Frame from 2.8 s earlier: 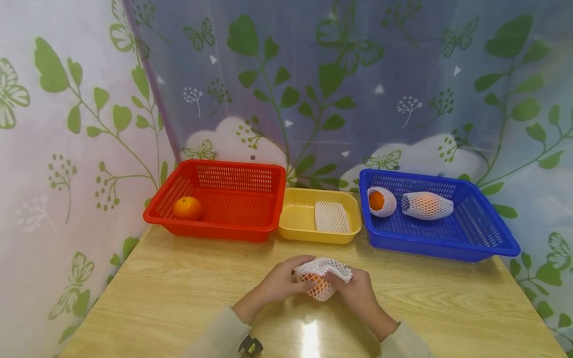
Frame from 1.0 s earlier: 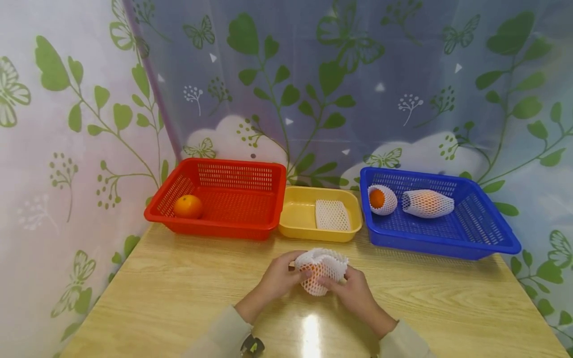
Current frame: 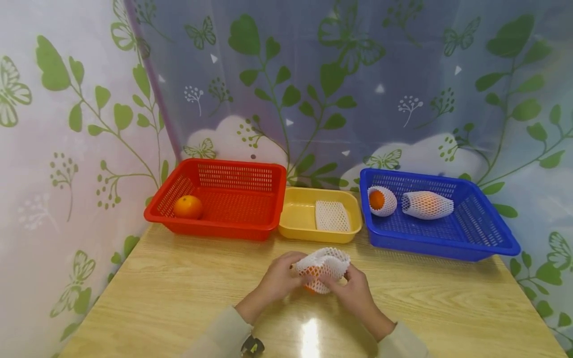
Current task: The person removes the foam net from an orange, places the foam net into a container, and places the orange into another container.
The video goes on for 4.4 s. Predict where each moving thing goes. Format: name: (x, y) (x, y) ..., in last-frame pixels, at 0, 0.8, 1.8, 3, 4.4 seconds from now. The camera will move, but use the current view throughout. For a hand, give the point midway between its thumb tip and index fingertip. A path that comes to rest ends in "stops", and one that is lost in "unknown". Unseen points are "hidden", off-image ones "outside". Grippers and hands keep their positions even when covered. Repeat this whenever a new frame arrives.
white foam net: (322, 267) (326, 262) (326, 260) (335, 232) (328, 208)
left hand: (311, 263) (312, 257) (313, 260) (318, 263) (322, 269)
right hand: (322, 264) (321, 264) (325, 257) (331, 235) (338, 207)

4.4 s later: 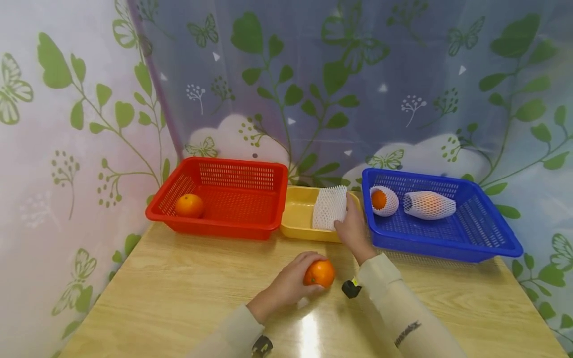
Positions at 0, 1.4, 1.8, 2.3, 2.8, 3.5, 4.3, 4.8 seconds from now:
orange: (319, 274) (320, 275) (317, 284) (301, 302) (282, 279) (237, 199) (218, 180) (210, 185)
left hand: (323, 268) (324, 270) (322, 277) (306, 292) (281, 265) (229, 192) (220, 173) (217, 182)
right hand: (340, 206) (305, 204) (292, 201) (280, 206) (275, 212) (276, 212) unknown

